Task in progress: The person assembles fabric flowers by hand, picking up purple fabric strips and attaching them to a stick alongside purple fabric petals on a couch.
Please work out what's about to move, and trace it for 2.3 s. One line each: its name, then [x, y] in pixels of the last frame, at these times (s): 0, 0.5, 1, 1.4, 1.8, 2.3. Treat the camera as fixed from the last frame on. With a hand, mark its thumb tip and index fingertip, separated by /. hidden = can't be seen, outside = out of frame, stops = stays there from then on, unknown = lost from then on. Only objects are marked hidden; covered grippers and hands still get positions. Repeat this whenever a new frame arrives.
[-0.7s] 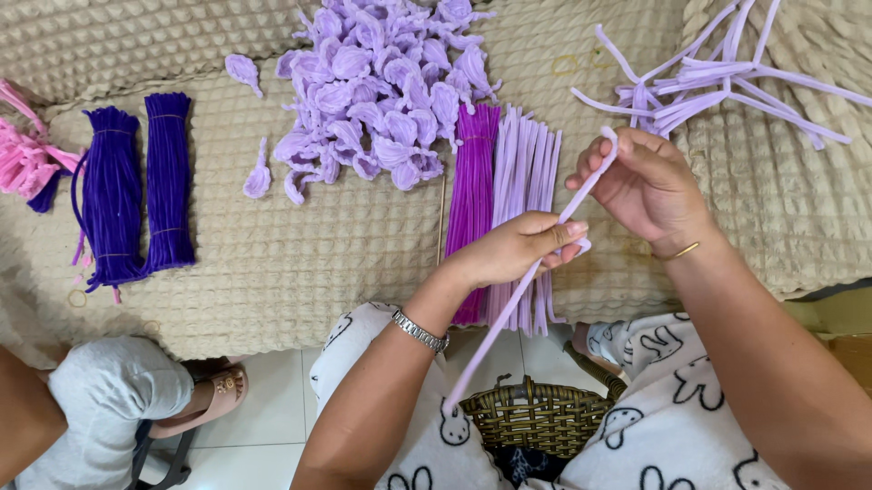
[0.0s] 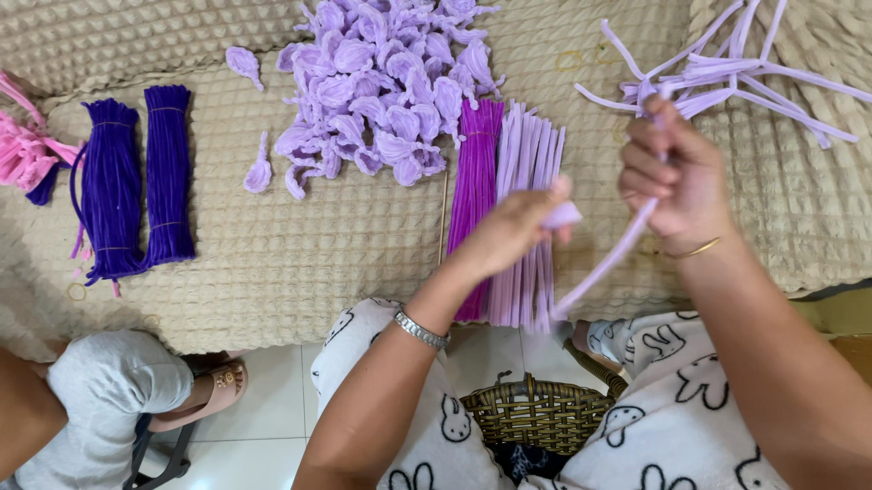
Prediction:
long lilac pipe cleaner: [625, 242] [615, 267] [614, 244] [584, 213] [562, 142] [575, 262]
small folded lilac pipe cleaner bunch: [560, 215] [528, 187] [544, 173] [523, 163] [448, 161] [532, 212]
left hand: [562, 181]/[573, 240] [514, 149]/[546, 203] [548, 173]/[542, 198] [540, 168]/[528, 173] [461, 165]/[442, 190] [545, 229]/[528, 226]
right hand: [669, 114]/[659, 111] [548, 198]/[546, 191] [562, 181]/[573, 160] [568, 190]/[569, 163] [774, 82]/[683, 65] [552, 187]/[551, 159]

